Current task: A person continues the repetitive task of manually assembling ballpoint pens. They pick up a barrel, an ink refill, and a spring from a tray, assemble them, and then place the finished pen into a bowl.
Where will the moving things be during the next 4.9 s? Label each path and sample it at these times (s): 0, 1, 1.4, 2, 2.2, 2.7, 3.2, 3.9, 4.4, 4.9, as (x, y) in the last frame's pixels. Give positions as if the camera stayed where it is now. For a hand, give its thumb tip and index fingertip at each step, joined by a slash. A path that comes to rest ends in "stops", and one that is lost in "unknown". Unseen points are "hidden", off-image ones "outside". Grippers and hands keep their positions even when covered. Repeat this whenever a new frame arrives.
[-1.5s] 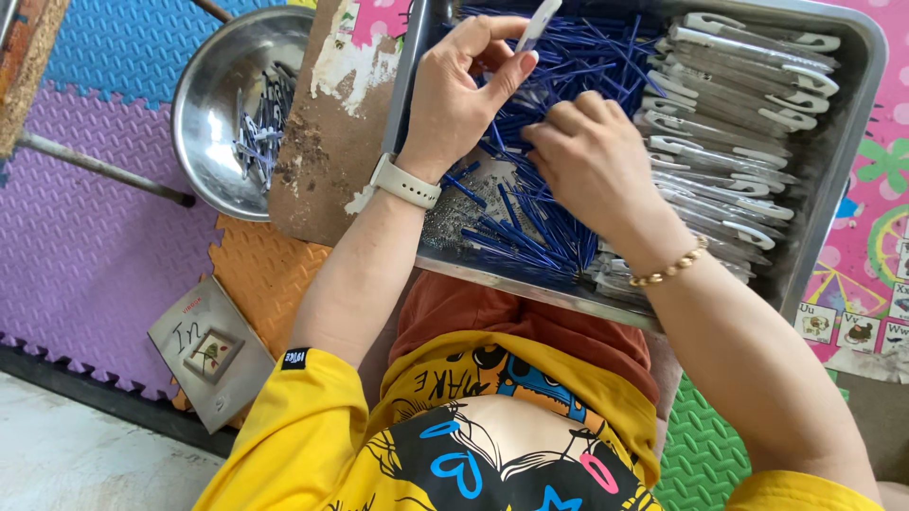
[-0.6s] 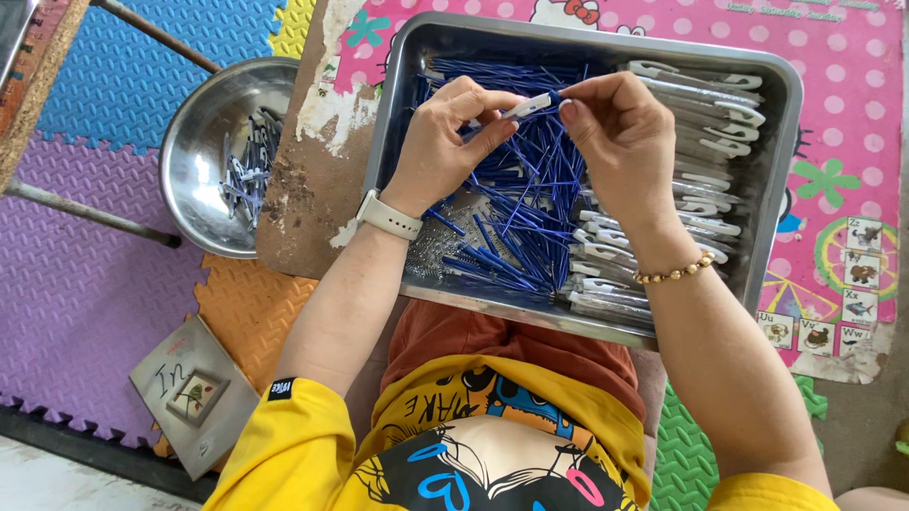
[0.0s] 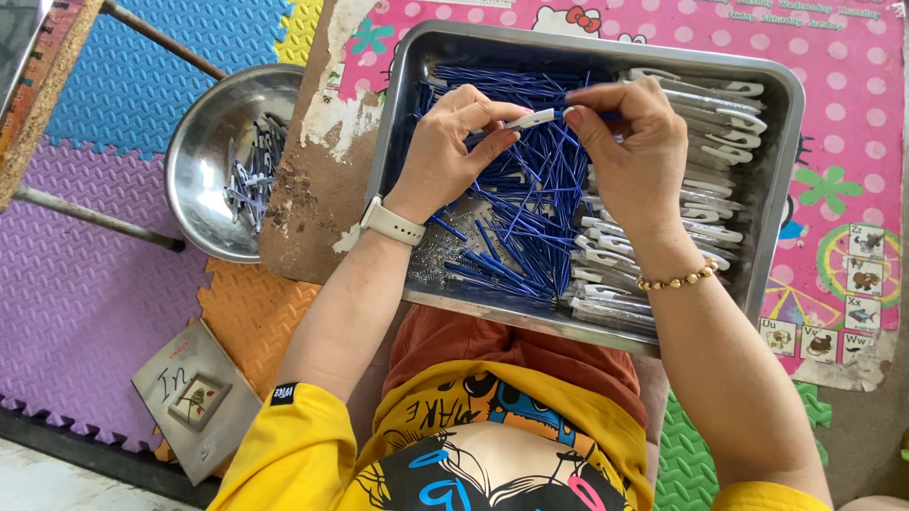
clear pen barrel with white clip: (520, 124) (499, 125) (502, 127) (522, 127) (524, 124) (523, 131) (528, 136) (527, 127) stops
short blue pen plunger: (562, 111) (582, 96) (565, 107) (579, 104) (585, 103) (598, 100) (596, 101) hidden hidden hidden
left hand: (518, 134)/(527, 113) (511, 128)/(514, 109) (514, 134)/(514, 113) (520, 148)/(531, 118) (518, 145)/(533, 118) (517, 149)/(536, 127) (522, 153)/(538, 131) (521, 141)/(531, 119) (516, 133)/(527, 116) (515, 141)/(527, 125)
right hand: (569, 108)/(573, 99) (615, 81)/(625, 91) (594, 91)/(603, 99) (581, 107)/(589, 114) (580, 107)/(588, 111) (641, 79)/(647, 87) (629, 80)/(635, 88) (568, 110)/(576, 119) (595, 92)/(595, 95) (593, 96)/(594, 98)

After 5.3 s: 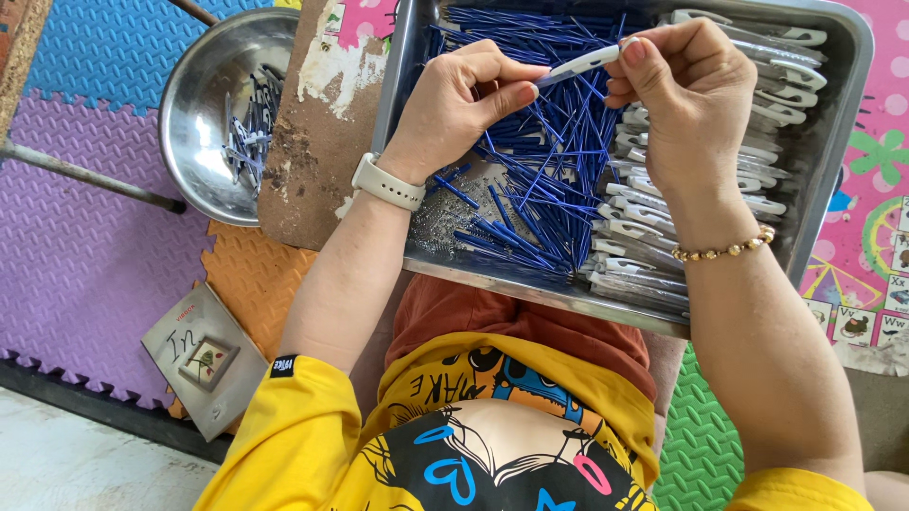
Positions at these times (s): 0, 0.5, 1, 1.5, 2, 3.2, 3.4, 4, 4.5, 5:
clear pen barrel with white clip: (557, 74) (342, 93) (199, 105) hidden hidden hidden hidden hidden hidden hidden
clear pen barrel with white clip: hidden hidden hidden hidden (635, 54) (507, 45) (517, 47) (523, 58) (536, 80) (540, 83)
small metal spring: hidden hidden hidden hidden hidden hidden hidden (516, 147) (599, 66) (589, 69)
left hand: (536, 94)/(549, 71) outside (174, 134)/(198, 143) (307, 38)/(293, 44) (539, 80)/(530, 93) (516, 58)/(517, 37) (520, 63)/(518, 43) (529, 76)/(528, 52) (539, 96)/(548, 70) (541, 102)/(548, 72)
right hand: (629, 39)/(630, 51) (632, 128)/(650, 125) (644, 137)/(653, 139) (653, 141)/(650, 133) (644, 59)/(631, 45) (483, 211)/(489, 204) (502, 188)/(510, 189) (524, 147)/(535, 140) (611, 43)/(630, 39) (598, 52)/(616, 53)

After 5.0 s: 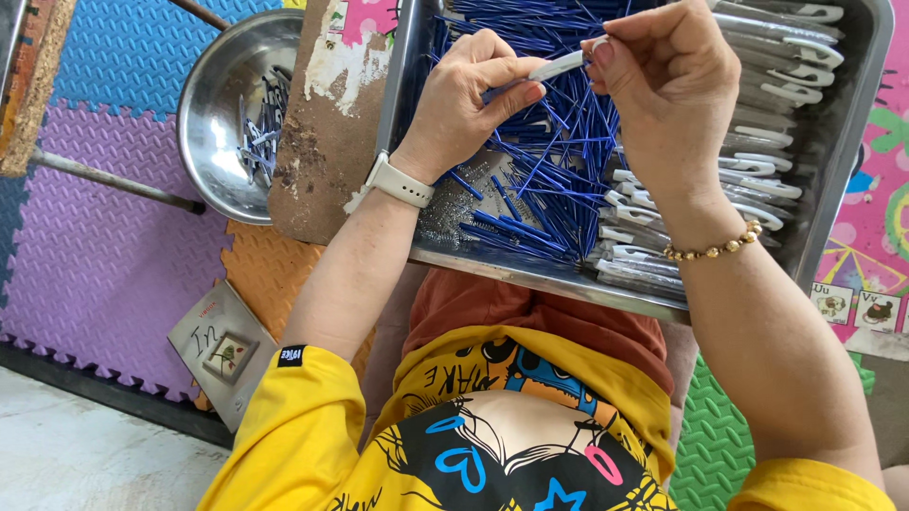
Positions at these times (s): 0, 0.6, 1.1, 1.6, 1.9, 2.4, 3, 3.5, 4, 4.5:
clear pen barrel with white clip: (541, 72) (536, 62) (526, 53) (531, 65) (532, 70) (539, 82) (545, 80) (511, 43) (513, 46) (532, 60)
thin blue ink refill: hidden hidden hidden outside (681, 2) (643, 21) (619, 29) hidden hidden hidden
left hand: (542, 91)/(549, 61) (537, 83)/(543, 53) (532, 71)/(537, 44) (536, 84)/(540, 56) (538, 87)/(547, 61) (544, 98)/(552, 71) (547, 102)/(551, 79) (524, 65)/(526, 36) (527, 66)/(526, 41) (536, 84)/(538, 69)
right hand: (597, 37)/(615, 37) (587, 55)/(579, 33) (552, 148)/(546, 147) (633, 16)/(649, 12) (653, 8)/(656, 14) (615, 32)/outside (604, 37)/outside (554, 103)/(569, 97) (530, 172)/(542, 154) (602, 49)/(608, 34)

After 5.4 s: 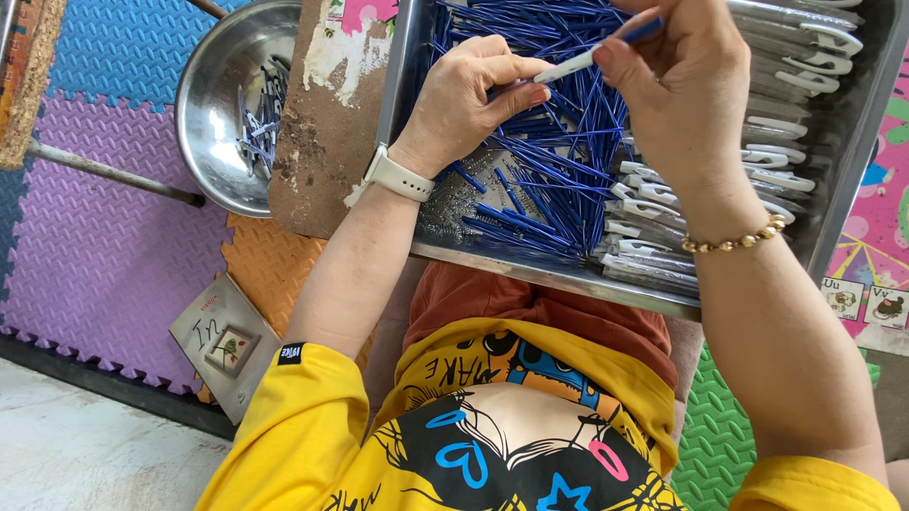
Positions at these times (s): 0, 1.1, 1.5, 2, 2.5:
clear pen barrel with white clip: (548, 74) (561, 49) (566, 49) stops
left hand: (547, 93)/(553, 65) (538, 68)/(552, 42) (539, 74)/(553, 51) (541, 80)/(553, 56) (541, 80)/(553, 58)
right hand: (595, 38)/(621, 11) outside outside/(652, 0) outside/(652, 11) (655, 1)/(646, 14)

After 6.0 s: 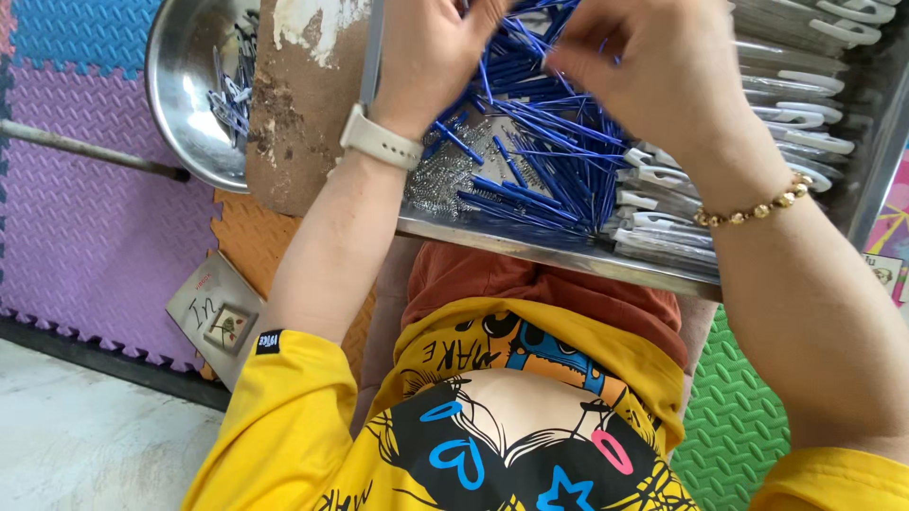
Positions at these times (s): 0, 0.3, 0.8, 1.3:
left hand: outside/(463, 33) outside/(465, 29) (537, 7)/outside (541, 23)/(542, 4)
right hand: (548, 59)/(566, 47) (516, 146)/(509, 136) (566, 31)/(564, 13) outside

